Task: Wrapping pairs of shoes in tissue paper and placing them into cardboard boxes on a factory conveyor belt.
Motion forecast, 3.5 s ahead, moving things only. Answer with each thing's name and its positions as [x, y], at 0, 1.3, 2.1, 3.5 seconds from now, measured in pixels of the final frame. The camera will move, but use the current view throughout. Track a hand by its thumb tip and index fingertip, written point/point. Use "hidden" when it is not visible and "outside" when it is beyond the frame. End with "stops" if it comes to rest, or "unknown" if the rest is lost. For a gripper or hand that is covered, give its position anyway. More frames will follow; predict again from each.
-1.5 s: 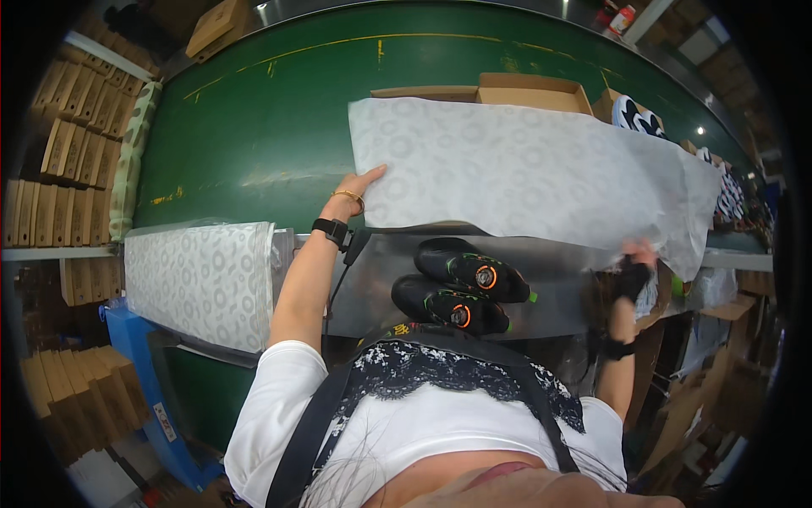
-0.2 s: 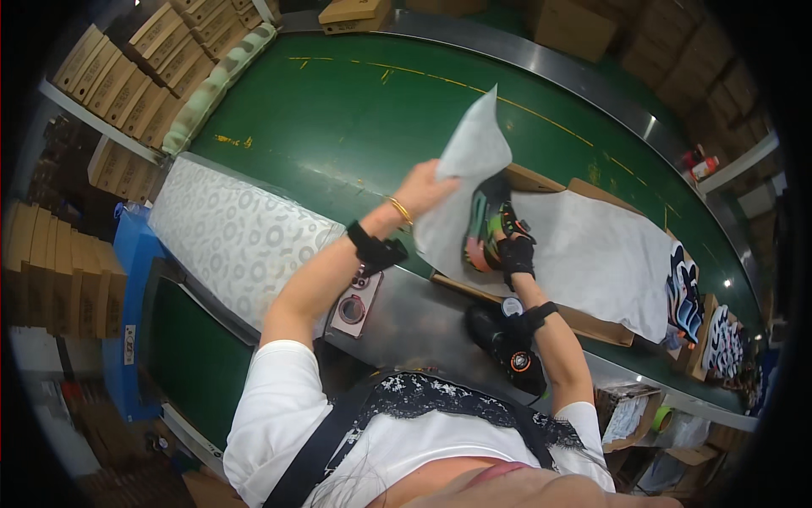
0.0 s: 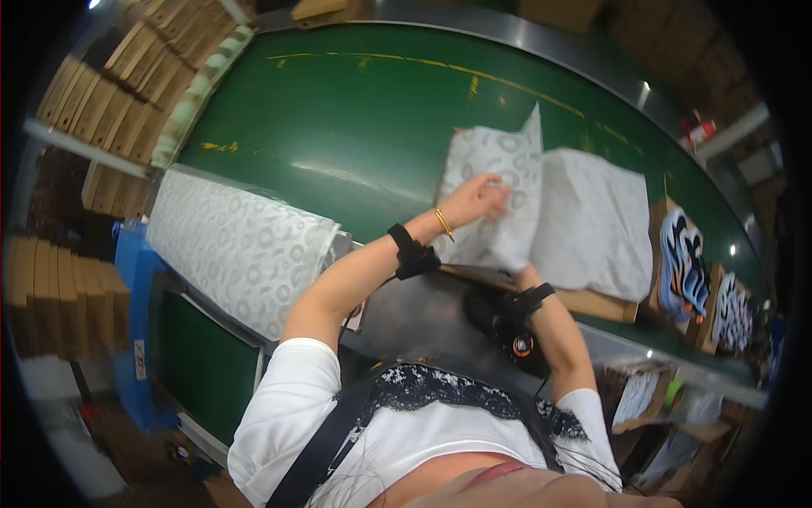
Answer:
black and green sneaker: [505, 330] [499, 209] hidden hidden
brown cardboard shoe box: [552, 290] [552, 290] [471, 192] [195, 320]
left hand: [492, 190]/[487, 183] [484, 260]/[480, 235] [396, 188]/[406, 197] [197, 378]/[213, 343]
right hand: [485, 215]/[487, 201] [539, 273]/[517, 281] [517, 263]/[515, 237] [615, 384]/[601, 380]

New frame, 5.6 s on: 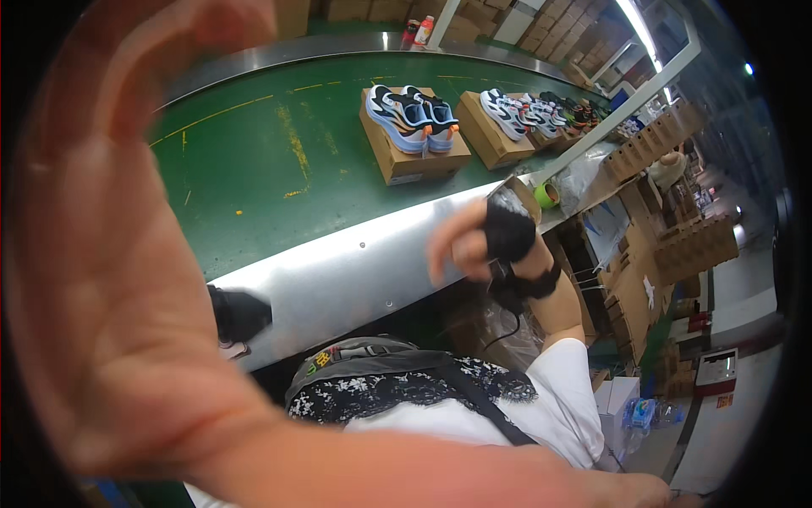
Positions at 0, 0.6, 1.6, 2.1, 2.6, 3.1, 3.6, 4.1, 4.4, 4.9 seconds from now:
brown cardboard shoe box: [416, 150] [416, 150] [416, 150] [410, 146] [399, 140] [389, 139] [406, 152] [379, 156] [374, 162] [371, 163]
black and light blue sneaker: [397, 121] [397, 121] [409, 263] [401, 280] stops
black and light blue sneaker: [429, 117] [433, 113] [388, 229] [392, 242] stops
small white desiccant packet: hidden hidden hidden hidden hidden hidden hidden [360, 171] [337, 161] [337, 161]
right hand: [460, 261]/[441, 261] [445, 125]/[453, 128] [398, 242]/[392, 233] [400, 187]/[399, 160] [408, 196]/[420, 163] [405, 194]/[419, 157] [497, 171]/[485, 177] [368, 162]/[371, 153] [360, 234]/[343, 227] [357, 233]/[341, 228]

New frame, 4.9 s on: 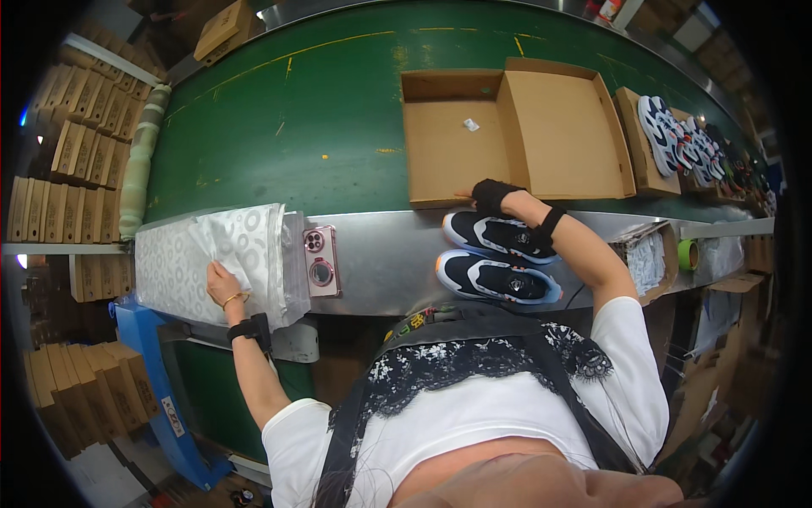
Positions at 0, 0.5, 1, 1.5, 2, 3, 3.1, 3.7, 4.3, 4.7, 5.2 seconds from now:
brown cardboard shoe box: [510, 137] [505, 139] [508, 127] [400, 82] [410, 74] [495, 132] [489, 136] [493, 133] [450, 110] stops
small white desiccant packet: [471, 124] [462, 121] [457, 83] [691, 147] [634, 144] [532, 163] [516, 152] [516, 152] [516, 152] hidden hidden
white patterned tissue sheet: [216, 260] [209, 260] [209, 260] [209, 260] [209, 260] hidden hidden hidden [351, 145] [509, 118] [516, 129]
left hand: [220, 264]/[220, 266] [361, 238]/[342, 221] [456, 184]/[438, 182] [323, 137]/[342, 130] [416, 96]/[389, 100] [393, 188]/[392, 178] [360, 179]/[358, 168] [356, 129]/[359, 125] [342, 108]/[346, 111] [423, 149]/[414, 120] [356, 157]/[357, 166]
right hand: [474, 209]/[460, 197] [465, 129]/[464, 126] [458, 108]/[455, 93] [696, 154]/[697, 141] [632, 163]/[645, 150] [463, 196]/[462, 162] [459, 202]/[456, 177] [452, 198]/[449, 182] [376, 191]/[384, 127] [610, 142]/[609, 139] [660, 179]/[671, 183]

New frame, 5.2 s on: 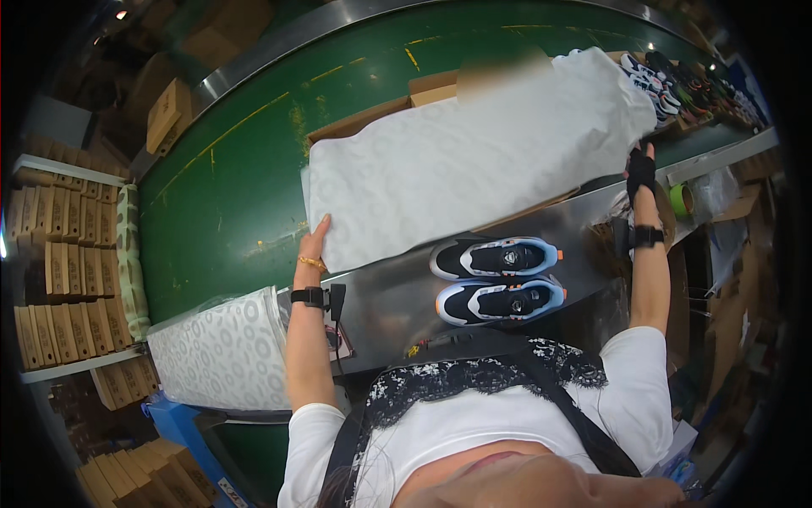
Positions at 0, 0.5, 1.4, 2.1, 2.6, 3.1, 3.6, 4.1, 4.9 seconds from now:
brown cardboard shoe box: [425, 97] [425, 97] [425, 97] [425, 97] [425, 97] [425, 97] [425, 97] [407, 153] [369, 174]
black and light blue sneaker: [495, 258] [495, 258] [495, 258] [470, 242] [371, 194] [463, 261] [341, 174] [370, 174] hidden
white patterned tissue sheet: [476, 159] [470, 136] [419, 140] [413, 151] [413, 151] [413, 151] [413, 151] [413, 151] hidden
left hand: [328, 218]/[332, 223] [344, 214]/[344, 215] [404, 198]/[399, 198] [450, 292]/[431, 234] [400, 277]/[376, 220] [421, 335]/[431, 275] [361, 248]/[384, 235] [381, 198]/[392, 210] [332, 226]/[344, 224]
right hand: [635, 143]/[647, 143] [523, 307]/[531, 301] [460, 180]/[465, 158] [484, 249]/[486, 242] [466, 154]/[460, 134] [418, 225]/[405, 210] [457, 217]/[457, 230] [455, 217]/[461, 209] [442, 208]/[420, 192]

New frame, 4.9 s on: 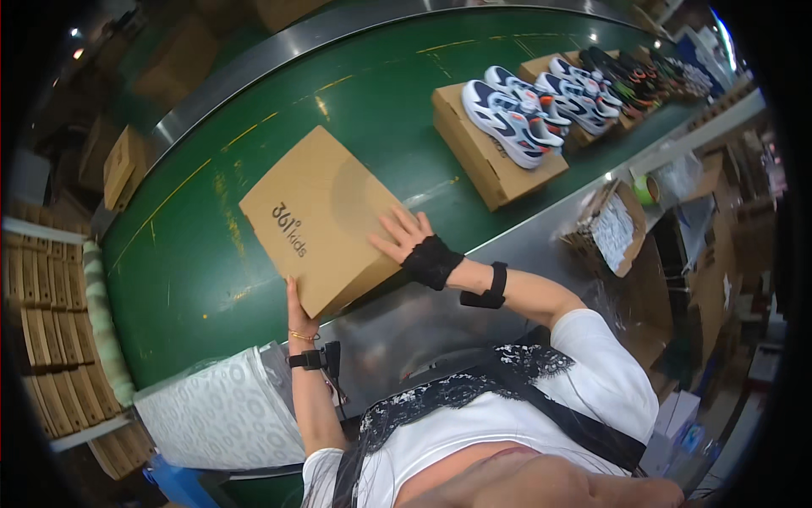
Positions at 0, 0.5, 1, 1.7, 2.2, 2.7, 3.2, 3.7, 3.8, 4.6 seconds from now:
brown cardboard shoe box: [327, 218] [228, 317] hidden hidden hidden hidden hidden hidden hidden hidden
shoe box topped with white and navy sneakers: [505, 131] [505, 131] [505, 131] [505, 131] [522, 129] [516, 126] [503, 132] [511, 126] [508, 126] [492, 138]
shoe box topped with black and green sneakers: [619, 84] [619, 84] [619, 84] [619, 84] [619, 84] [595, 96] [573, 87] [583, 85] [583, 83] [547, 41]
shoe box topped with black and green sneakers: [647, 79] [647, 79] [647, 79] [647, 79] [647, 79] [647, 79] [643, 99] [625, 74] [625, 74] [618, 78]
left hand: [298, 277]/[310, 271] [245, 409]/[241, 384] [228, 422]/[237, 399] [466, 179]/[440, 184] [476, 168]/[457, 153] [478, 168]/[461, 157] [463, 180]/[444, 166] [471, 178]/[462, 173] [470, 181]/[456, 173] [461, 191]/[446, 182]
right hand: [401, 248]/[378, 236] [436, 271]/[422, 248] [496, 293]/[495, 275] [618, 247]/[620, 244] [638, 160]/[635, 159] [619, 143]/[619, 141] [640, 128]/[647, 140] [623, 103]/[626, 104] [618, 109]/[618, 116] [610, 92]/[615, 104]

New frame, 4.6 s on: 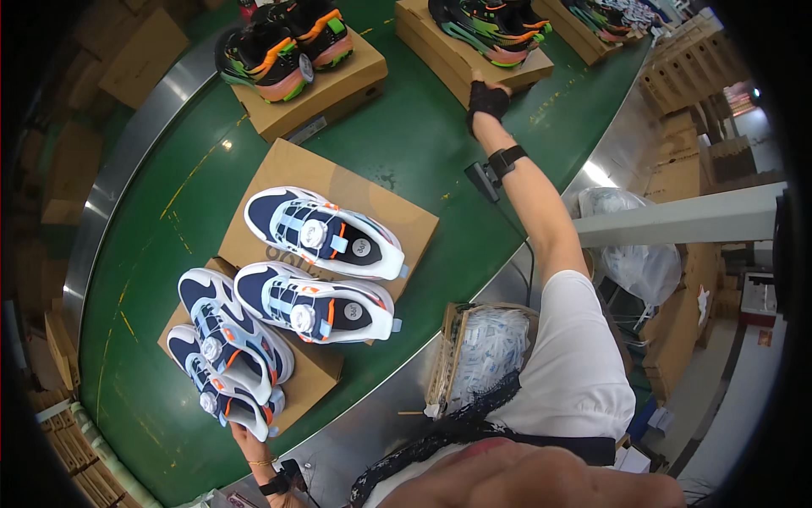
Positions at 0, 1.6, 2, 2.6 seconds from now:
shoe box topped with white and navy sneakers: [241, 359] [384, 236] [438, 182] [507, 108]
shoe box topped with white and navy sneakers: [326, 254] [515, 227] [681, 318] [681, 318]
shoe box topped with black and green sneakers: [480, 41] [359, 33] stops
left hand: [252, 414]/[238, 401] [380, 295]/[346, 269] [400, 259]/[382, 228] [301, 422]/[278, 417]
right hand: [471, 70]/[488, 87] [582, 185]/[592, 162] [397, 295]/[386, 280] [501, 142]/[491, 124]

